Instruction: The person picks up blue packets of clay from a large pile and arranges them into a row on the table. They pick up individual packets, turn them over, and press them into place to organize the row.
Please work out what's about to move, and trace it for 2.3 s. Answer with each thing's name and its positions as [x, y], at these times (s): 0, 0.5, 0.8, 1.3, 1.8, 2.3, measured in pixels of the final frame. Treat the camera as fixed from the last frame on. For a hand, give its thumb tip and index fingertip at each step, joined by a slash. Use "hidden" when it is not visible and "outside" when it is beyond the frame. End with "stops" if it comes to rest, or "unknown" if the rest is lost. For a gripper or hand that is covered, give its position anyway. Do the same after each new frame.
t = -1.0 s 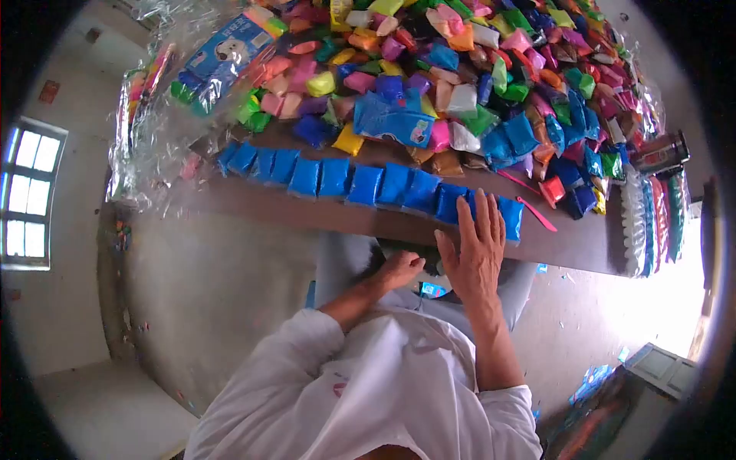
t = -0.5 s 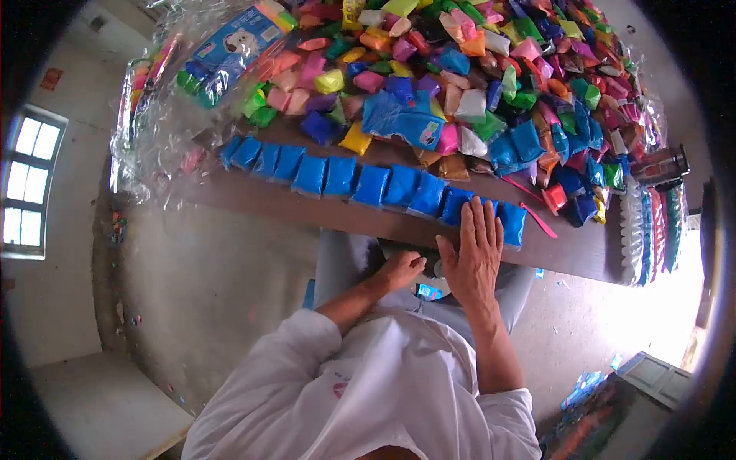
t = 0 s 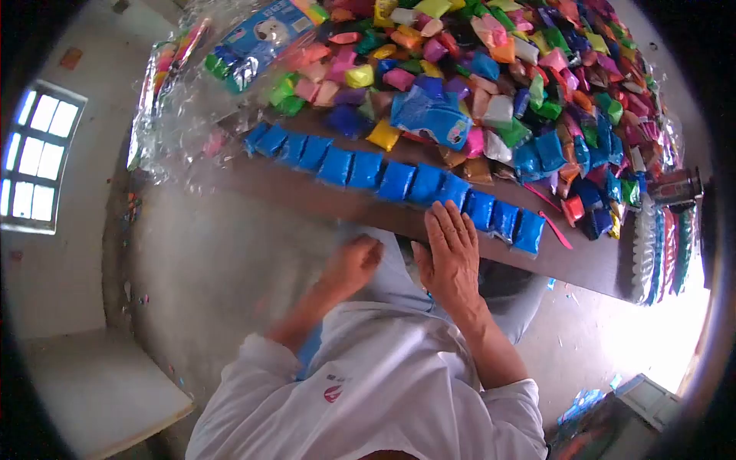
left hand: [383, 251]/[380, 252] [305, 182]/[302, 192] [312, 181]/[310, 188] stops
right hand: [424, 245]/[434, 214] [423, 235]/[429, 211] [400, 250]/[400, 233] [397, 257]/[399, 240] [485, 250]/[495, 232] [506, 229]/[511, 205]

